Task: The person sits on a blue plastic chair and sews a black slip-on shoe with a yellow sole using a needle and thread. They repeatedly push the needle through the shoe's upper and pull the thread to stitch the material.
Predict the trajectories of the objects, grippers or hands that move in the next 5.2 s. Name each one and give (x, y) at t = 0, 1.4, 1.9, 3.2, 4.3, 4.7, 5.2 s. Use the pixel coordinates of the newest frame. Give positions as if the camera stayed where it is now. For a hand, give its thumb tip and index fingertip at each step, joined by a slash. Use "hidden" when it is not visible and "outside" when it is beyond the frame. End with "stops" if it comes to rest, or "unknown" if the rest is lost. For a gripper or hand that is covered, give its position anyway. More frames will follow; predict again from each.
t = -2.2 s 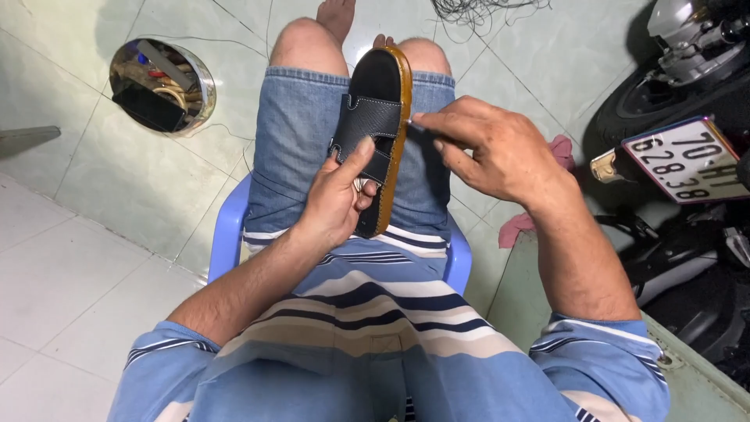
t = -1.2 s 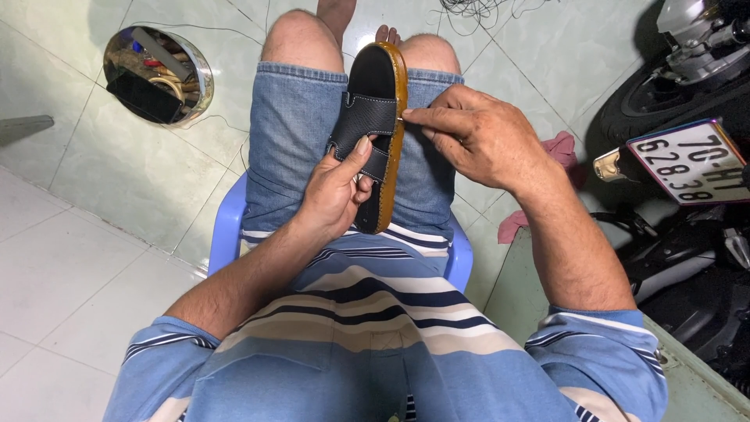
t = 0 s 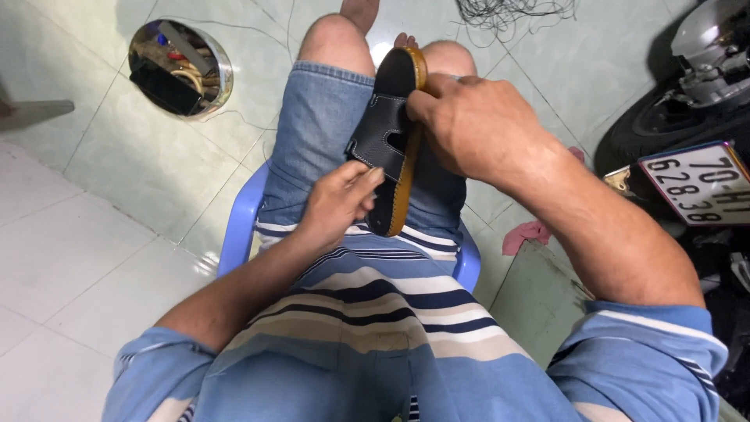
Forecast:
black sewing thread: (248, 121) (254, 119) (257, 120) (414, 131) (425, 123) (428, 121) (422, 121)
left hand: (379, 174)/(380, 186) (373, 174)/(361, 174) (380, 176)/(367, 169) (405, 128)/(420, 116) (381, 176)/(379, 157) (342, 207)/(347, 201) (341, 193)/(358, 207)
right hand: (431, 121)/(429, 112) (421, 134)/(419, 123) (413, 127)/(419, 118) (418, 135)/(425, 128) unknown

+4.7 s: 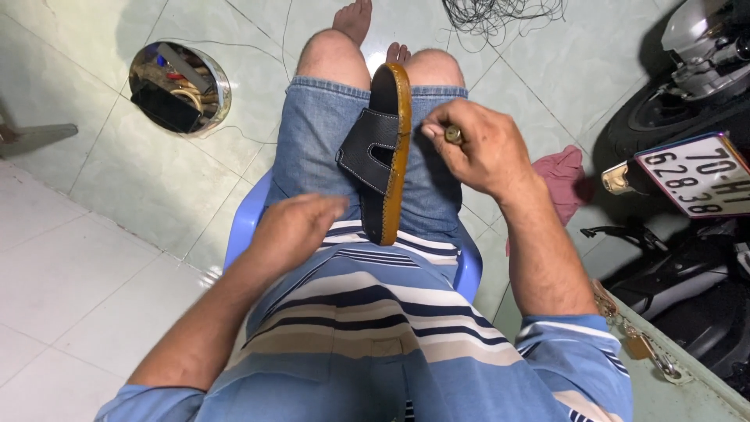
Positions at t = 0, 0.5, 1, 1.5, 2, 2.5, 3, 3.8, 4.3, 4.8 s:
brass-handled stitching awl needle: (452, 134) (451, 135) (455, 142) (458, 140) (548, 137) (420, 135) (423, 133) (425, 131) hidden hidden
black sewing thread: (418, 127) (412, 127) (415, 136) (419, 136) (249, 130) stops
left hand: (337, 216)/(342, 210) (334, 202)/(352, 215) (360, 198)/(371, 190) (349, 220)/(359, 206) (193, 164)/(180, 150) (388, 154)/(398, 91) (394, 156)/(399, 87) (398, 162)/(410, 86) (397, 163)/(408, 86) (352, 174)/(346, 149)
right hand: (424, 131)/(430, 128) (419, 133)/(418, 128) (423, 133)/(422, 130) (423, 138)/(423, 132) (537, 151)/(535, 118) (433, 147)/(420, 131) (438, 140)/(421, 129) (436, 133)/(417, 123) (419, 132)/(419, 126) (411, 126)/(422, 115)

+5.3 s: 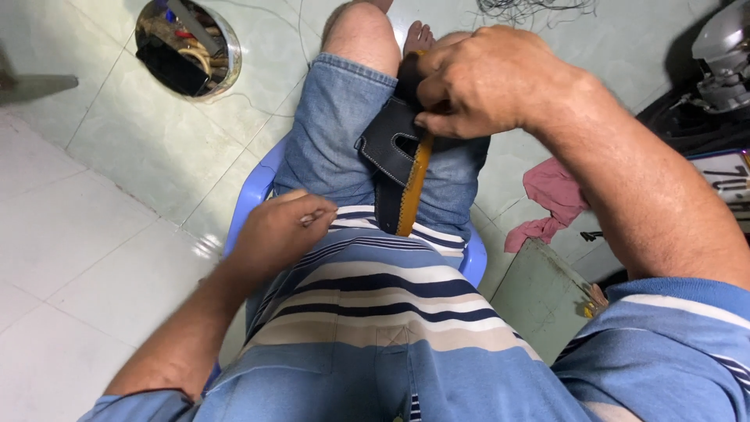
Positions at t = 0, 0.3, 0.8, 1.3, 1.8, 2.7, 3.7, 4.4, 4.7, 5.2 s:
black sandal with yellow sole: (401, 143) (399, 141) (402, 135) (400, 139) (398, 143) (404, 139) (411, 135) (417, 136) (414, 139) (412, 141)
brass-handled stitching awl needle: hidden hidden hidden hidden hidden hidden (459, 146) (454, 152) (502, 178) (497, 145)
black sewing thread: (346, 206) (372, 195) (382, 177) (268, 110) (269, 107) (265, 108) (459, 115) (423, 141) (452, 133) (442, 145)
left hand: (334, 218)/(338, 215) (357, 220)/(357, 216) (376, 176)/(356, 167) (388, 165)/(372, 146) (388, 165)/(373, 140) (374, 161)/(364, 153) (412, 148)/(424, 145) (422, 144)/(449, 112) (422, 126)/(429, 118) (421, 129)/(434, 124)
right hand: (421, 124)/(440, 108) (424, 123)/(447, 106) (439, 112)/(445, 95) (420, 108)/(439, 93) (406, 109)/(426, 94) (461, 131)/(437, 104) (476, 173)/(450, 114) (427, 155)/(432, 148) (479, 191)/(480, 121) (455, 149)/(457, 145)

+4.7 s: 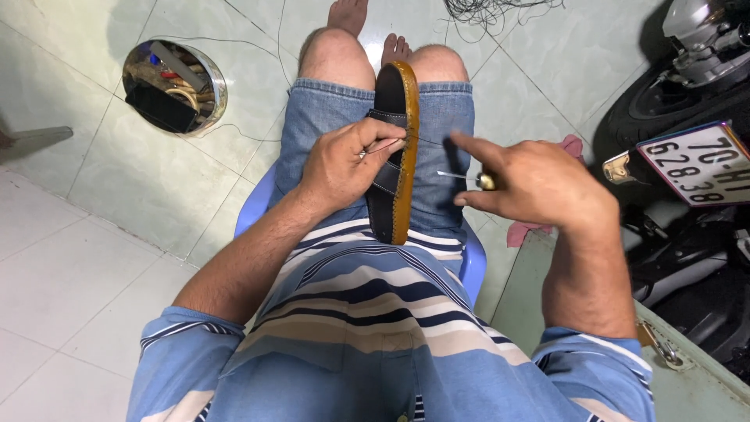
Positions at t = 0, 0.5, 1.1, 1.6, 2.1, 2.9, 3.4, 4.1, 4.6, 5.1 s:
brass-handled stitching awl needle: (480, 181) (470, 150) (561, 155) (463, 146) (454, 127) (450, 131) (452, 137) (453, 141) (458, 131) (459, 133)
black sewing thread: (429, 142) (424, 154) (476, 108) (422, 129) (343, 262) (412, 132) (413, 136) (413, 141) (425, 127) (424, 128)
left hand: (397, 140)/(402, 132) (395, 143)/(407, 137) (381, 171)/(390, 155) (347, 192)/(347, 176) (293, 311)/(314, 326) (358, 205)/(366, 198) (335, 233)/(345, 222) (281, 234)/(293, 221) (405, 114)/(390, 119) (398, 131)/(387, 140)
right hand: (459, 196)/(453, 128) (431, 159)/(433, 154) (570, 96)/(574, 125) (432, 140)/(434, 105) (424, 126)/(427, 124) (416, 134)/(419, 132) (416, 136)/(416, 133) (414, 140)/(416, 138) (421, 135)/(424, 131) (423, 134)/(424, 130)

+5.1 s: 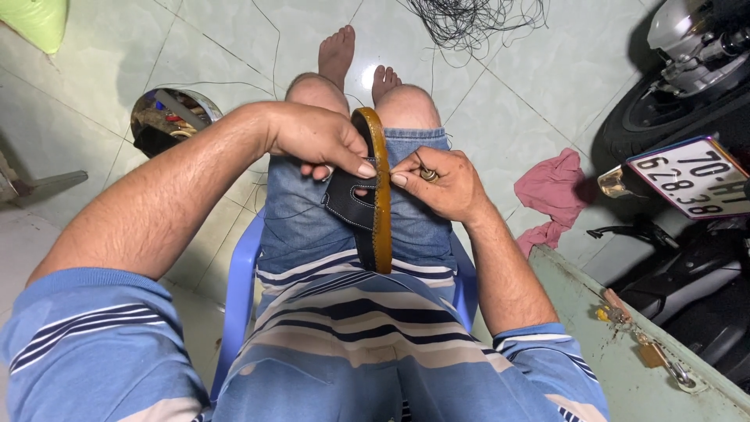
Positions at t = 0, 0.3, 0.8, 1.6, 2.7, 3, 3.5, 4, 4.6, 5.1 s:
brass-handled stitching awl needle: (428, 173) (427, 171) (430, 171) (404, 179) (397, 166) (398, 170) (399, 177) (397, 168) (396, 170) (460, 188)
black sewing thread: (390, 173) (389, 172) (390, 172) (230, 179) (230, 179) (230, 179) (320, 168) (378, 144) (383, 153) (418, 174)
left hand: (369, 175)/(362, 182) (354, 155)/(350, 143) (72, 92)/(73, 64) (365, 183)/(363, 154) (382, 174)/(376, 165) (385, 172)/(378, 165) (323, 177)/(324, 167) (371, 149)/(381, 135) (361, 159)/(377, 153) (357, 166)/(395, 152)
right hand: (393, 176)/(395, 172) (395, 176)/(398, 173) (399, 178)/(400, 174) (400, 186)/(390, 171) (418, 181)/(404, 173) (405, 179)/(410, 167) (394, 185)/(393, 166) (397, 182)/(395, 166) (398, 185)/(396, 164) (467, 210)/(439, 175)

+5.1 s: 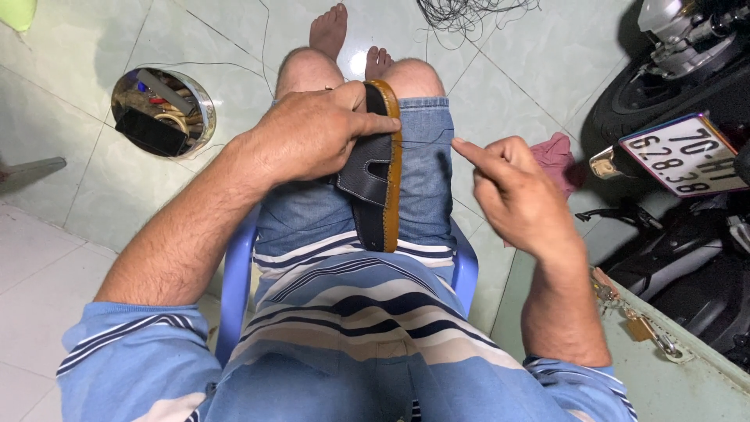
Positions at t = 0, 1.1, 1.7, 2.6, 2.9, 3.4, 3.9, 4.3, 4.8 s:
black sandal with yellow sole: (375, 166) (379, 165) (374, 164) (365, 160) (362, 165) (360, 163) (371, 163) (375, 164) (378, 164)
brass-handled stitching awl needle: (466, 158) (492, 178) (436, 142) (429, 140) (426, 146) (459, 146) (409, 140) (414, 138) hidden
black sewing thread: (427, 142) (432, 159) (406, 136) (392, 134) (389, 138) (227, 152) stops
left hand: (362, 136)/(400, 122) (379, 169)/(385, 163) (331, 143)/(338, 147) (353, 119)/(369, 104) (342, 105)/(362, 100) (233, 90)/(236, 59) (381, 172)/(369, 129) (384, 172)/(364, 135) (393, 169)/(376, 145)
right hand: (473, 181)/(445, 145) (497, 128)/(488, 127) (408, 136)/(408, 131) (398, 142)/(398, 138) (396, 142)/(397, 139) (468, 160)/(449, 125) (413, 145)/(398, 134) (425, 141)/(406, 135) (434, 150)/(408, 140)

